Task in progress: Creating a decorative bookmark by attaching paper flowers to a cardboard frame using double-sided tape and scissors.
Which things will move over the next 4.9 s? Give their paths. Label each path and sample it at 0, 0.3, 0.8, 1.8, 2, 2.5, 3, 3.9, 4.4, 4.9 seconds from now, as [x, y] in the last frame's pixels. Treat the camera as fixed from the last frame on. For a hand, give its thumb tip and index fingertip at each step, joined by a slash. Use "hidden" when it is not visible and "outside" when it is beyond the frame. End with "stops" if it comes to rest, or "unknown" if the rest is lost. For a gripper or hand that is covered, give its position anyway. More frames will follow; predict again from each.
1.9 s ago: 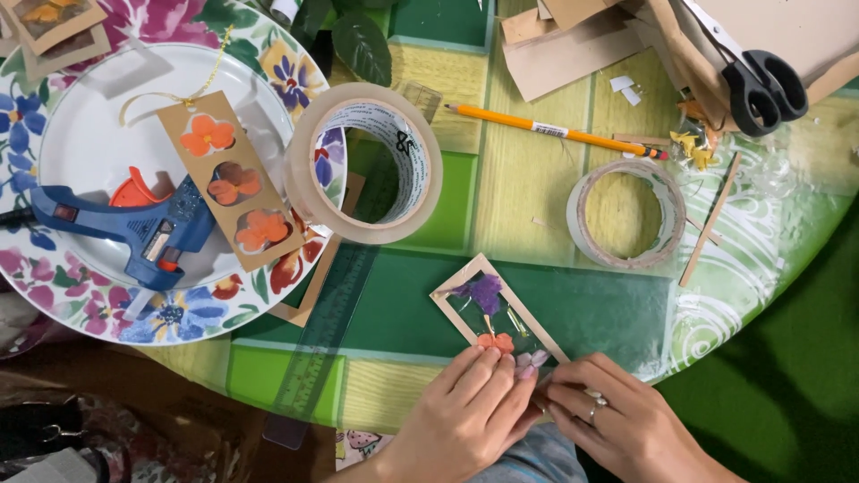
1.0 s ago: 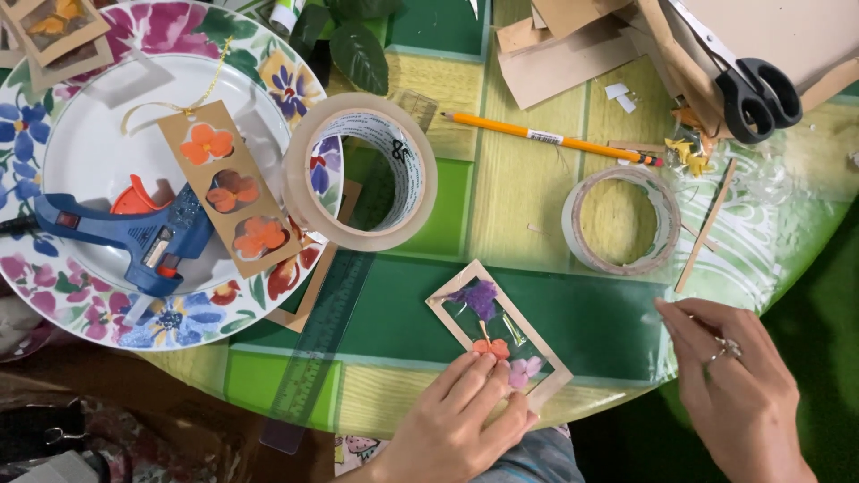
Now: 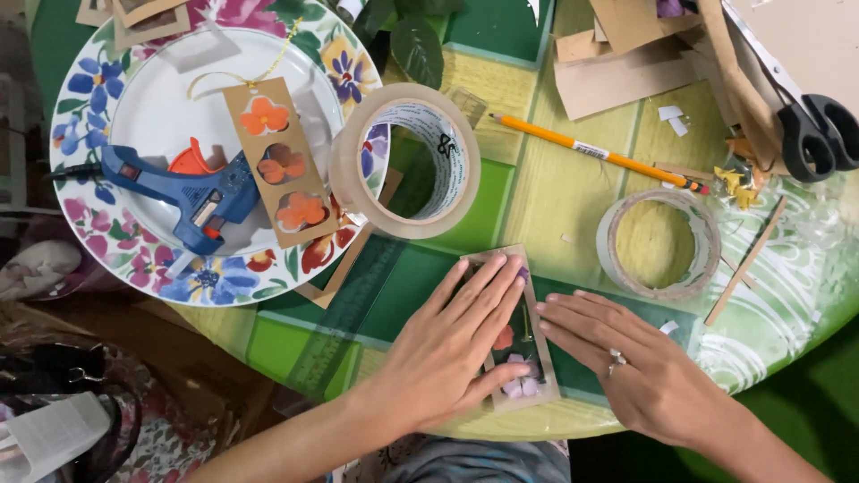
cardboard frame bookmark with purple, orange and pink flowers: [507, 329] [508, 326] [508, 326] [505, 326] [504, 327] [506, 328] [506, 352] [567, 323] [575, 335] [563, 285]
right hand: [598, 357]/[545, 327] [578, 355]/[529, 329] [564, 385]/[520, 332] [535, 461]/[497, 363] [531, 462]/[495, 364] [534, 469]/[497, 382] [524, 460]/[490, 416] [604, 260]/[584, 232] [597, 270]/[572, 252] [590, 316]/[578, 309]

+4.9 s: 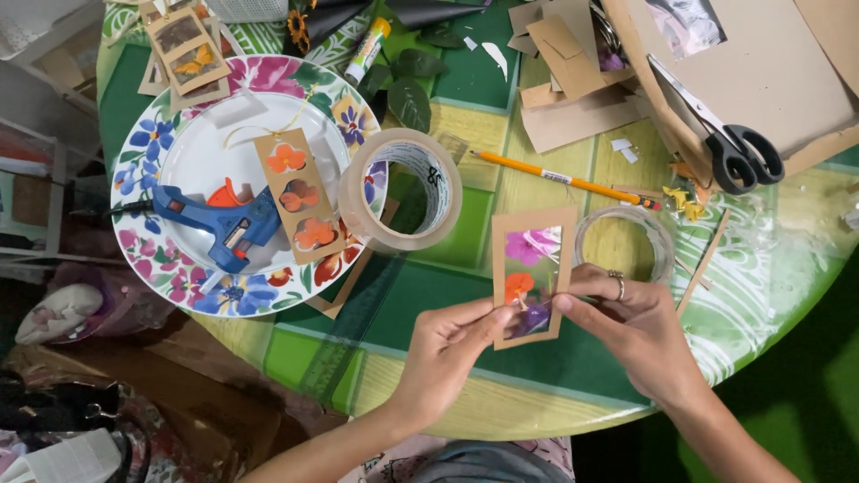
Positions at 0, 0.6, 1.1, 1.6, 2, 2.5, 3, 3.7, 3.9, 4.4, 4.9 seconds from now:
cardboard frame bookmark with purple, orange and pink flowers: [532, 278] [521, 279] [523, 280] [532, 301] [534, 307] [532, 353] [528, 347] [497, 334] stops
thin roll of white double-sided tape: [623, 254] [623, 254] [623, 254] [623, 254] [623, 254] [623, 254] [623, 254] [623, 254] [633, 261] [600, 261] [584, 258]
left hand: [505, 316]/[525, 297] [497, 289]/[509, 272] [499, 288]/[509, 279] [502, 300]/[506, 286] [507, 307]/[509, 304] [527, 390]/[521, 370] [498, 383]/[503, 352] [593, 350]/[592, 268] [655, 325]/[625, 198] [596, 322]/[603, 206] [594, 296]/[605, 207]
right hand: [559, 307]/[548, 301] [556, 322]/[547, 321] [558, 318]/[548, 315] [563, 318]/[554, 317] [565, 321]/[559, 327] [616, 328]/[618, 297] [717, 357]/[706, 344] [717, 296]/[719, 260] [707, 261]/[696, 234] [623, 309]/[611, 285] [599, 309]/[587, 288]

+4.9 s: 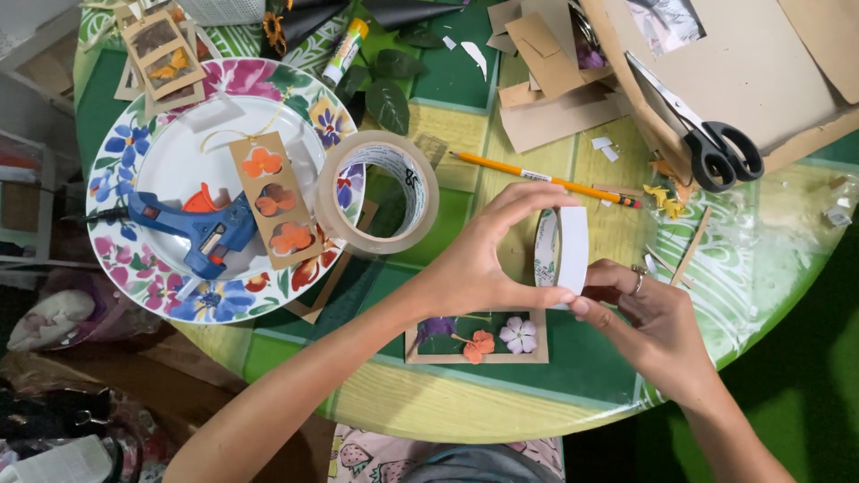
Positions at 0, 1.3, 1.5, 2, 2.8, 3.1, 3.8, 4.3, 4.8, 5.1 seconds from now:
thin roll of white double-sided tape: [561, 256] [548, 254] [551, 257] [553, 263] [558, 269] stops
black-handled scissors: [701, 129] [701, 129] [701, 129] [697, 129] [729, 146] [785, 116] [689, 258] stops
shallow cardboard box with plastic window: [725, 68] [725, 68] [725, 68] [725, 68] [712, 95] stops
left hand: [568, 295]/[579, 205] [557, 247]/[566, 209] [561, 252]/[569, 211] [566, 263]/[573, 221] [571, 277]/[581, 235] [574, 279]/[584, 237] stops
right hand: [578, 307]/[566, 286] [643, 209]/[640, 192] [645, 215]/[640, 194] [732, 161]/[723, 156] [762, 180]/[768, 137] [769, 188]/[802, 146] [732, 305]/[684, 241] [723, 303]/[676, 240] stops

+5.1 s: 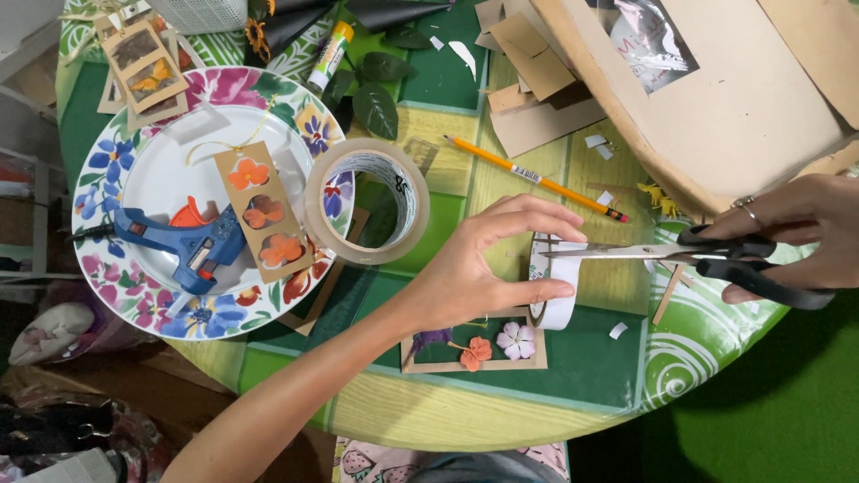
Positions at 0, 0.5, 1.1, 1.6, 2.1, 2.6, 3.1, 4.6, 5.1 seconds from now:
cardboard frame bookmark with purple, orange and pink flowers: [474, 341] [474, 341] [474, 341] [474, 341] [474, 341] [474, 341] [478, 338] [492, 334] [494, 331]
thin roll of white double-sided tape: [556, 279] [555, 279] [553, 275] [525, 248] stops
black-handled scissors: [690, 254] [691, 256] [682, 240] [727, 117] stops
narrow white strip of tape with backing: hidden hidden [579, 166] [505, 103] [600, 241] [581, 308] [553, 366] [486, 373] hidden
left hand: [571, 290]/[582, 248] [573, 292]/[584, 249] [568, 299]/[574, 159] [500, 205]/[508, 91] [526, 298]/[600, 235] [513, 292]/[523, 201] [468, 371]/[466, 347] [484, 353]/[486, 358] [483, 350]/[489, 353]
right hand: [728, 300]/[684, 234] [732, 300]/[682, 232] [727, 279]/[685, 210] [763, 150]/[770, 110] [611, 247]/[617, 230] [581, 310]/[588, 312] [553, 388]/[556, 370] [494, 368]/[493, 375] [497, 365]/[498, 372]

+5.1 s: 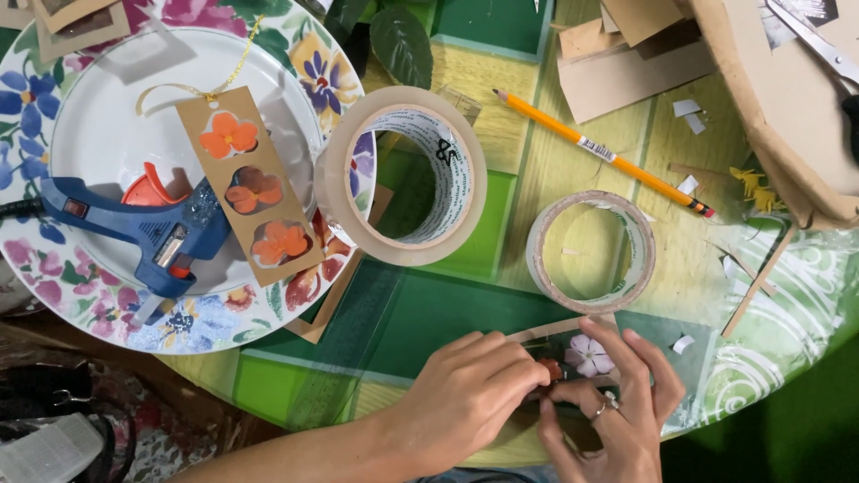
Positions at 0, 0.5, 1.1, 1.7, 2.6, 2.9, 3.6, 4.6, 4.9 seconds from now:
left hand: [534, 377]/[541, 382] [533, 380]/[541, 383] [536, 382]/[542, 384] [535, 380]/[542, 381] [530, 386]/[551, 373] [523, 383]/[546, 383] [524, 381]/[549, 374] [513, 395]/[547, 380] [513, 400]/[551, 378]
right hand: [546, 391]/[548, 402] [544, 384]/[550, 397] [543, 376]/[561, 408] [542, 383]/[557, 395] [565, 389]/[580, 397] [595, 424]/[593, 402] [571, 414]/[549, 407] [542, 386]/[549, 398] [546, 384]/[554, 391]

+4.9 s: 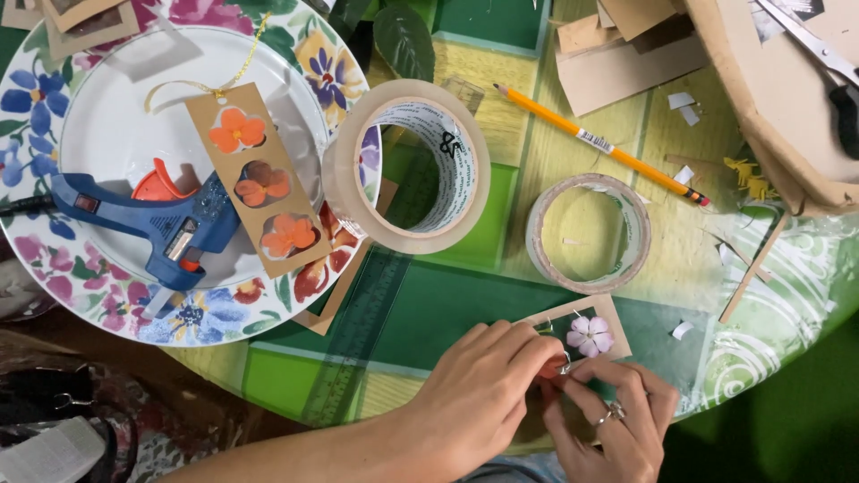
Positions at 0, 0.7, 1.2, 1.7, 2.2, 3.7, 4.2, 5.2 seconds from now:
narrow white strip of tape with backing: hidden hidden hidden hidden hidden [626, 389] [707, 327] [718, 345]
left hand: [519, 388]/[557, 365] [517, 382]/[555, 367] [518, 385]/[555, 368] [512, 388]/[557, 368] [516, 387]/[556, 369] [512, 395]/[554, 375] [542, 398]/[566, 401] outside/[544, 375]
right hand: [552, 372]/[560, 378] [553, 369]/[555, 376] [553, 373]/[557, 385] [554, 383]/[558, 385] [547, 374]/[557, 389] [642, 385]/[644, 387] [730, 332]/[724, 338] [565, 452]/[590, 348]

